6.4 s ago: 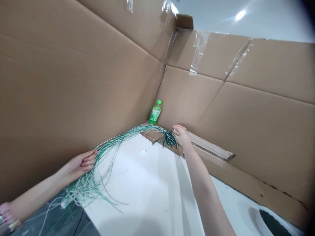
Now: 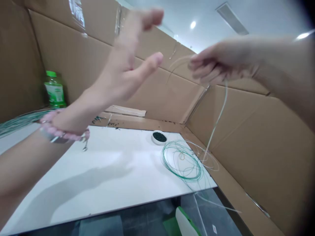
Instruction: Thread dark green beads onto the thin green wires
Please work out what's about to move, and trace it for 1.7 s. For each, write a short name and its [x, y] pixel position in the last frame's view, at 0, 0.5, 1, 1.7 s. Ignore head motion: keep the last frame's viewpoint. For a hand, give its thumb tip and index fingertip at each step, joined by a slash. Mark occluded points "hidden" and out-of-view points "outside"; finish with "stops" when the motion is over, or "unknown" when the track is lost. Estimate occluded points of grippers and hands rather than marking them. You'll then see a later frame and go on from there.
single thin green wire: [225, 102] [140, 106] [157, 111] [150, 99]
left hand: [160, 61]/[164, 32] [133, 110]/[126, 121] [137, 119]/[129, 127] [113, 104]/[96, 110]
right hand: [198, 55]/[213, 59] [145, 105]/[155, 111] [177, 108]/[187, 119] [184, 100]/[192, 110]

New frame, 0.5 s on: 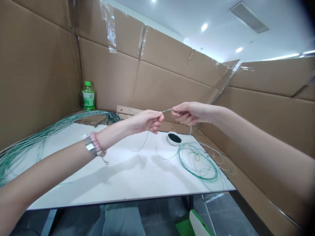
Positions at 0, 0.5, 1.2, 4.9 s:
single thin green wire: [168, 110] [181, 114] [175, 105] [135, 129]
left hand: [162, 113]/[159, 122] [166, 121]/[160, 127] [147, 109]/[139, 114] [64, 128]/[55, 131]
right hand: [171, 110]/[181, 114] [197, 112]/[208, 121] [203, 104]/[211, 113] [162, 131]/[165, 133]

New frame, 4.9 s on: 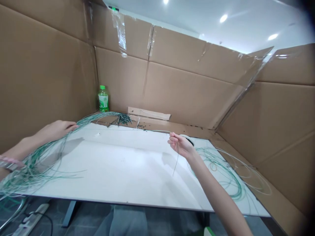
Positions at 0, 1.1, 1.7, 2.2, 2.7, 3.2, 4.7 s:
single thin green wire: [143, 130] [131, 132] [130, 132] [129, 134] [127, 134] [127, 135] [120, 140]
left hand: [82, 126]/[76, 129] [148, 154]/[151, 160] [147, 154]/[147, 157] [145, 151]/[146, 159] [143, 153]/[140, 165] [144, 156]/[148, 159] [136, 168]/[141, 173]
right hand: [170, 134]/[173, 136] [147, 136]/[149, 138] [145, 134]/[144, 138] [145, 135]/[143, 136] [144, 136]/[142, 138] [144, 137]/[142, 140] [143, 135]/[144, 146]

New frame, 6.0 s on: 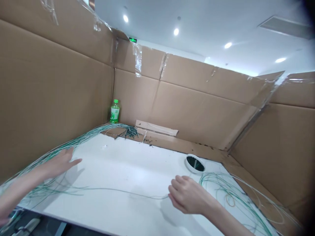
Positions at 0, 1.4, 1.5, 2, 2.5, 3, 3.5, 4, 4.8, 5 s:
single thin green wire: [125, 191] [152, 190] [152, 191] [154, 190] [152, 188] stops
pinch of dark green beads: hidden hidden hidden [195, 160] [181, 162] [187, 159] [173, 167] stops
left hand: [84, 156]/[76, 151] [165, 168]/[166, 170] [166, 167]/[166, 170] [165, 167]/[166, 170] [162, 163]/[163, 166] stops
right hand: [169, 194]/[175, 196] [192, 159]/[194, 157] [189, 160]/[192, 158] [193, 158]/[195, 157] [179, 160]/[180, 162] [184, 159]/[185, 159] [172, 163]/[173, 165] stops

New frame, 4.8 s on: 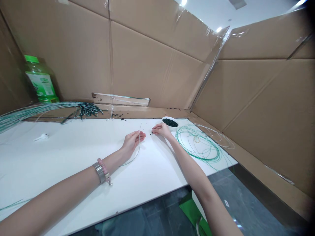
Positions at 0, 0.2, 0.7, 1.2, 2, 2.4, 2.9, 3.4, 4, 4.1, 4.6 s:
left hand: [140, 131]/[142, 133] [140, 131]/[142, 133] [141, 131]/[142, 133] [132, 129]/[134, 129] [135, 130]/[137, 131] stops

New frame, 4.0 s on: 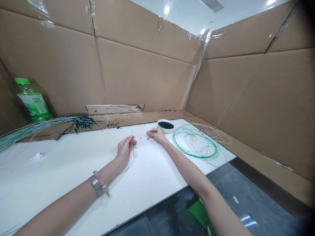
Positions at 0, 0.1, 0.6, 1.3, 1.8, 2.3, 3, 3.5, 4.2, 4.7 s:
right hand: [147, 132]/[147, 132] [147, 131]/[147, 132] [147, 132]/[147, 133] [147, 133]/[147, 133] [163, 126]/[164, 124] [161, 125]/[163, 123] [148, 133]/[148, 133] stops

